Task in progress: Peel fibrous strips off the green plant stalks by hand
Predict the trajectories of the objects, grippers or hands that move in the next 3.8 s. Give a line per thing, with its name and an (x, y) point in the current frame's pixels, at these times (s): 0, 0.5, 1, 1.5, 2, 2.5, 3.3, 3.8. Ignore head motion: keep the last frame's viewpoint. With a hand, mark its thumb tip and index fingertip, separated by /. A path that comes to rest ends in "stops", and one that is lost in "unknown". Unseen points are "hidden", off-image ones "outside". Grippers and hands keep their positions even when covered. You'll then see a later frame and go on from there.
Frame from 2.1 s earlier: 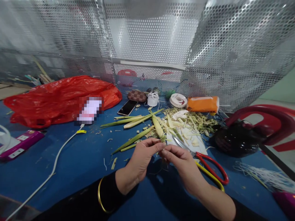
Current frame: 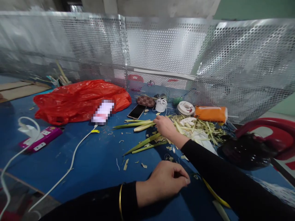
broad pale green stalk husk: (147, 126) (156, 124) (190, 161) (198, 162) (186, 159) (188, 158) (214, 145) (193, 145)
narrow pale green stalk husk: hidden hidden hidden hidden hidden hidden (159, 131) (151, 132)
left hand: (187, 181)/(192, 184) (177, 155)/(178, 159) (196, 160)/(192, 163) (198, 160)/(196, 164) (189, 161)/(185, 159) (185, 159)/(185, 157) (155, 132)/(156, 131) (193, 150)/(189, 147)
right hand: (157, 125)/(155, 126) (167, 120)/(163, 121) (200, 160)/(188, 158) (210, 159)/(201, 161) (199, 161)/(190, 158) (186, 163)/(192, 161) (218, 149)/(217, 149) (199, 153)/(197, 154)

